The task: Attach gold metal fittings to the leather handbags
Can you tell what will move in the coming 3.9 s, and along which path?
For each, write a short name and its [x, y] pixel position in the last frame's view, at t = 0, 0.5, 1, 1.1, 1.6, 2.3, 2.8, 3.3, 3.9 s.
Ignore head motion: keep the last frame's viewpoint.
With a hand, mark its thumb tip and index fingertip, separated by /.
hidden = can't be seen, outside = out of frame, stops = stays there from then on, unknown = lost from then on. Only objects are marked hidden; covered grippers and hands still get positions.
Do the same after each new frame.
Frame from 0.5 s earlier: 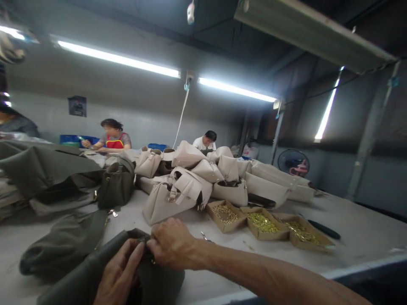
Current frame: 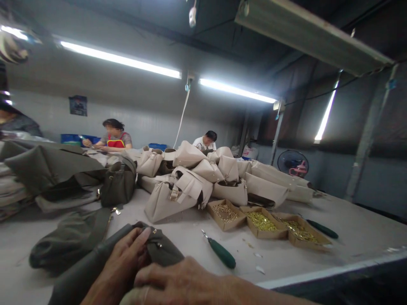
olive green leather handbag: [118, 264] [190, 230] [201, 144] [194, 144] hidden hidden hidden hidden hidden
olive green leather handbag: [118, 182] [118, 182] [118, 182] [118, 182] [115, 177] [109, 168] [159, 224] [169, 233] [176, 240]
olive green zippered pouch: [71, 238] [71, 238] [71, 238] [71, 238] [71, 238] [62, 221] [42, 226] [90, 186] [156, 186]
right hand: outside [196, 211]/[208, 210] [186, 131]/[189, 128] [165, 143]/[167, 144] unknown

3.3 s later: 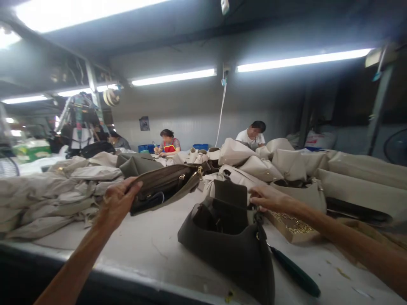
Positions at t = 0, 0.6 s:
olive green leather handbag: [229, 237] [241, 249]
olive green zippered pouch: [164, 187] [215, 191]
left hand: [144, 182]/[147, 180] [202, 174]/[206, 169]
right hand: [253, 199]/[250, 201] [239, 195]/[233, 172]

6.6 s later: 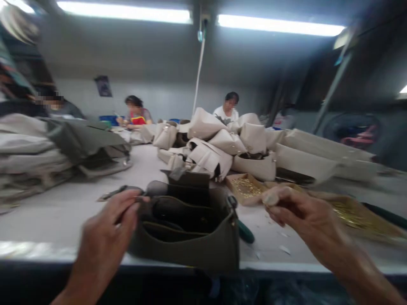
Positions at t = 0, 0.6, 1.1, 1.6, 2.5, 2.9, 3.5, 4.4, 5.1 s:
olive green leather handbag: [188, 227] [179, 220] [182, 215] [189, 224] [193, 234] [195, 230] [190, 231] [187, 227] [187, 227]
left hand: [137, 204]/[136, 195] [124, 203]/[127, 197] [127, 206]/[132, 203] [133, 213]/[135, 202] [124, 230]/[128, 211] [135, 222]/[138, 210] [137, 207]/[144, 200] [136, 204]/[143, 196] [139, 203]/[145, 196]
right hand: [262, 205]/[262, 206] [127, 205]/[132, 205] [129, 199]/[134, 201] [132, 204]/[133, 204] [147, 214]/[150, 209] [149, 214]/[153, 209] [150, 211]/[151, 209] [148, 212]/[146, 214] [146, 212]/[144, 217]

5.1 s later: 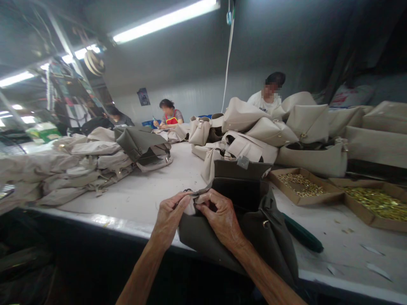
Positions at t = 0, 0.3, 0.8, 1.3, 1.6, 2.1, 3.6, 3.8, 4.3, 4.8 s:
olive green leather handbag: [240, 225] [239, 225] [239, 227] [239, 227] [239, 226] [241, 220] [253, 281] [252, 277] [250, 276] [247, 274]
green-handled hand tool: [302, 234] [302, 234] [302, 234] [302, 234] [302, 234] [302, 234] [368, 261] [318, 265] [302, 275] [281, 251]
left hand: [191, 196]/[194, 189] [190, 197]/[192, 191] [188, 200]/[191, 194] [188, 202]/[191, 193] [188, 201]/[192, 194] [198, 198]/[191, 188] [273, 216]/[254, 218] [274, 214]/[253, 218] [272, 211]/[247, 214] [252, 219]/[246, 218]
right hand: [198, 205]/[197, 209] [198, 205]/[199, 208] [197, 209]/[196, 212] [198, 207]/[199, 210] [197, 207]/[202, 210] [198, 197]/[205, 197] [362, 251]/[335, 242] [320, 277]/[300, 237] [304, 279]/[284, 240] [287, 260]/[271, 228]

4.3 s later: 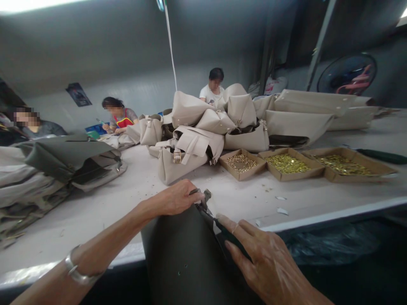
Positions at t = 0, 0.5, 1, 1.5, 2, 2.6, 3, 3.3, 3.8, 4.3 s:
olive green leather handbag: [188, 258] [188, 257] [180, 250] [189, 261] [187, 268] [185, 271] [183, 261] stops
green-handled hand tool: [230, 237] [218, 224] [213, 217] [204, 202] [204, 201] [206, 225] [200, 223] [197, 221] [192, 221] [187, 219]
left hand: [207, 194]/[188, 203] [193, 206]/[189, 206] [182, 203]/[180, 203] [178, 200]/[175, 202] [180, 206]/[176, 207] [176, 199]/[174, 205] [176, 194]/[172, 203] stops
right hand: [231, 240]/[217, 214] [221, 230]/[209, 208] [207, 212]/[198, 203] [204, 210]/[191, 202] [200, 207]/[189, 201] [205, 232]/[193, 212] [197, 228]/[188, 208] [197, 228]/[188, 206] [193, 228]/[187, 206] [187, 222]/[183, 205]

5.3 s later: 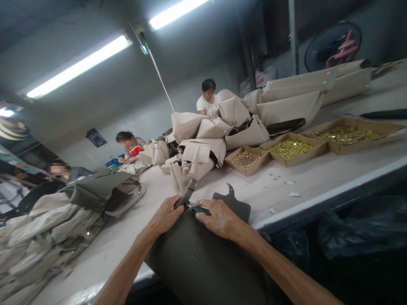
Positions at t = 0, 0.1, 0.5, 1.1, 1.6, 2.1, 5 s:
olive green leather handbag: [207, 256] [203, 255] [174, 241] [161, 260] [185, 226] [184, 251] hidden
green-handled hand tool: [202, 210] [208, 204] [242, 182] [239, 193] stops
left hand: [183, 206]/[185, 209] [177, 205]/[181, 208] [156, 192]/[169, 189] [157, 215]/[166, 216] [155, 178]/[163, 173] [159, 233]/[169, 232] unknown
right hand: [200, 214]/[194, 210] [207, 208]/[202, 207] [244, 184]/[243, 184] [170, 228]/[166, 202] [201, 188]/[194, 167] [180, 223]/[174, 203] unknown

